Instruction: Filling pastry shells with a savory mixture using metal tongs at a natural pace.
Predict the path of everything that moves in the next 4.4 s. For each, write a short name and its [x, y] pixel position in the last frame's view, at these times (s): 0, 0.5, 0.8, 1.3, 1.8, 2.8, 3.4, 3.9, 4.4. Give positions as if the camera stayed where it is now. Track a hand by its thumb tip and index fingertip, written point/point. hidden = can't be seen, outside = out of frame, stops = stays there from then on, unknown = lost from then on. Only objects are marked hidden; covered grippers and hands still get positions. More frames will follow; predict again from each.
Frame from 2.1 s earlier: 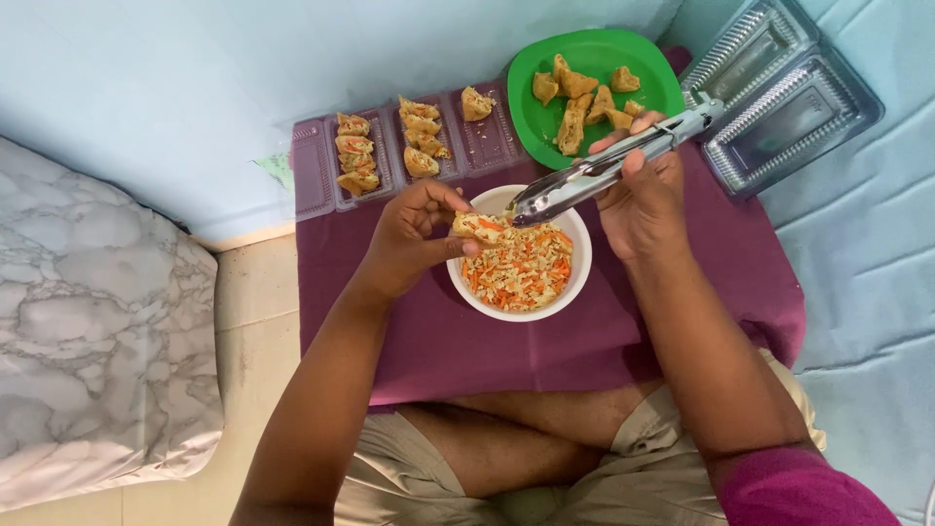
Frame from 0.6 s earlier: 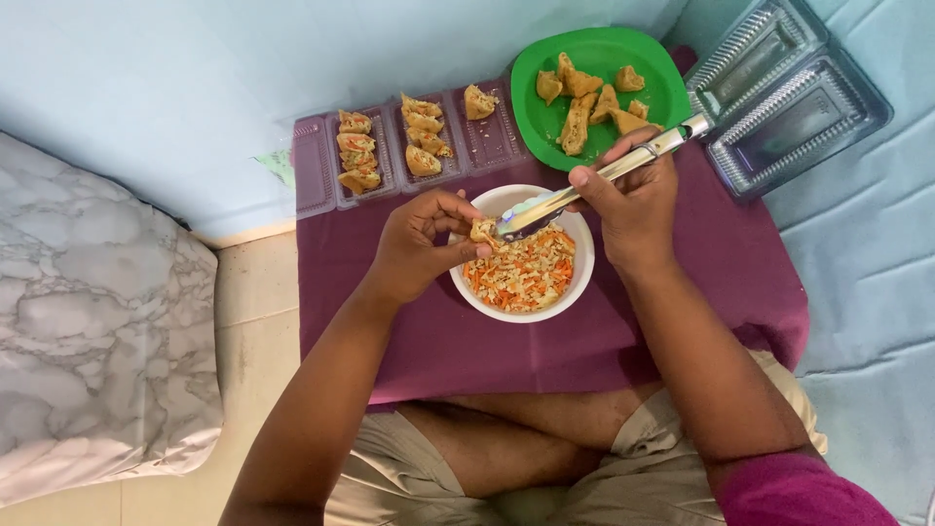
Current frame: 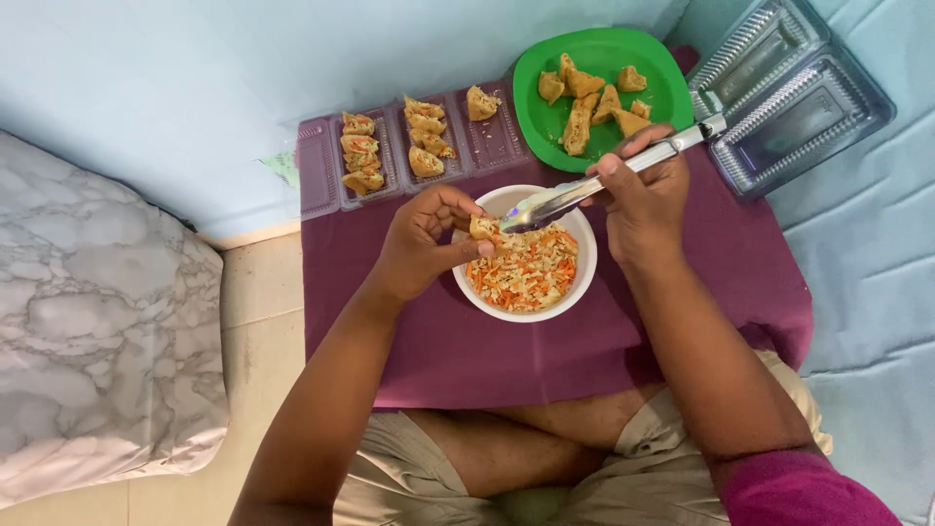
metal tongs: [611, 174] [637, 159] [613, 198] [583, 183] [618, 164] [606, 169] [586, 181] [571, 187] [562, 196]
stuffed golden pastry shell: [489, 231] [462, 221] [454, 221] [454, 224] stops
left hand: [495, 255]/[481, 215] [460, 238]/[452, 201] [450, 237]/[445, 200] [452, 238]/[448, 201] [457, 244]/[454, 206] [455, 236]/[451, 199] stops
right hand: [608, 155]/[634, 152] [613, 156]/[656, 127] [552, 222]/[595, 172] [541, 200]/[573, 173] [587, 162]/[625, 138] [562, 181]/[598, 148] [552, 177]/[589, 159] [539, 177]/[565, 169] [563, 169]/[561, 186]

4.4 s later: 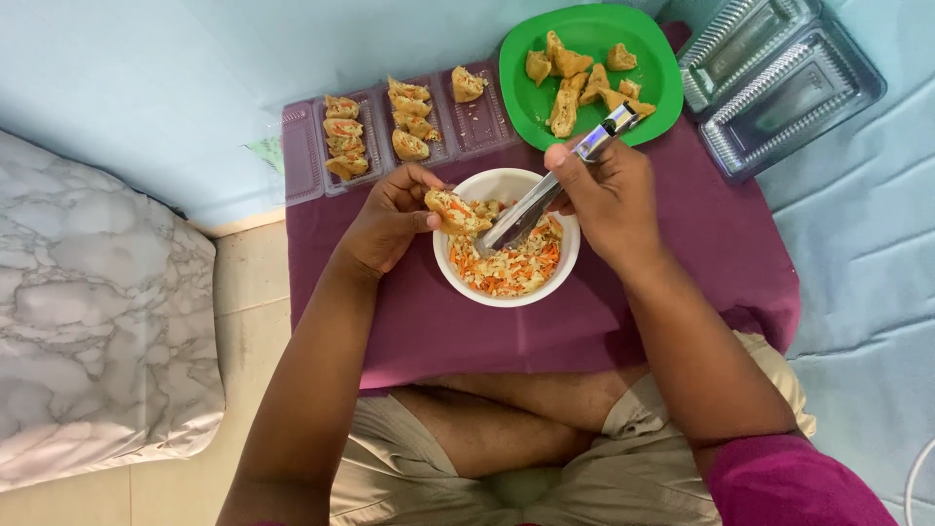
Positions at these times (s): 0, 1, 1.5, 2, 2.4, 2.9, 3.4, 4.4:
metal tongs: [557, 178] [598, 150] [588, 153] [602, 148] [614, 144] [592, 166] [604, 167] [634, 142]
stuffed golden pastry shell: [453, 210] [448, 207] [448, 208] [449, 208] [451, 210] [460, 220] [459, 216] [430, 199]
left hand: [445, 221]/[441, 184] [436, 221]/[434, 187] [435, 221]/[432, 188] [436, 221]/[435, 186] [439, 224]/[437, 189] [461, 242]/[453, 201] [461, 238]/[451, 194] [408, 203]/[412, 171]
right hand: [556, 150]/[556, 167] [593, 133]/[604, 113] [568, 156]/[587, 128] [583, 144]/[596, 129] [616, 125]/[621, 114] [596, 154]/[595, 144] [615, 153]/[612, 139] [665, 119]/[656, 107]

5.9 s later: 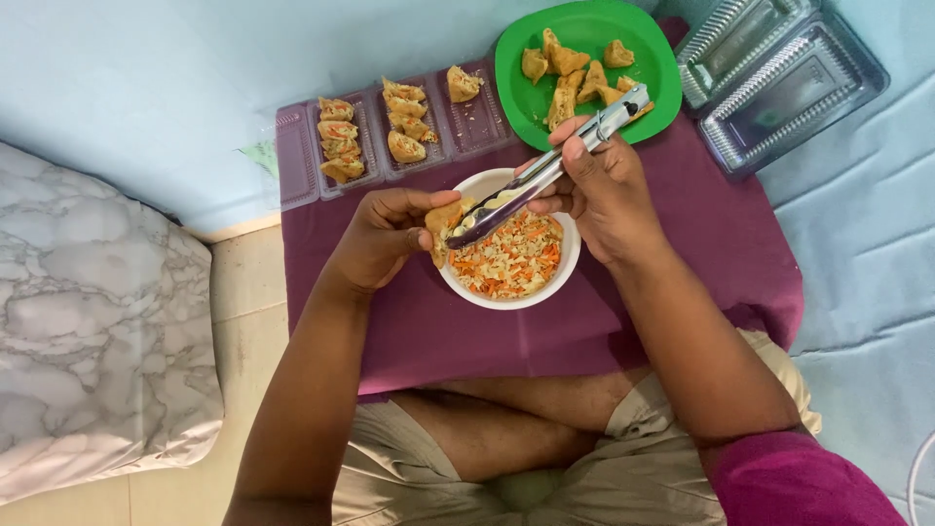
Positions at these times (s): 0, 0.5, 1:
left hand: [431, 240]/[446, 196] [451, 248]/[453, 194] [466, 258]/[463, 183]

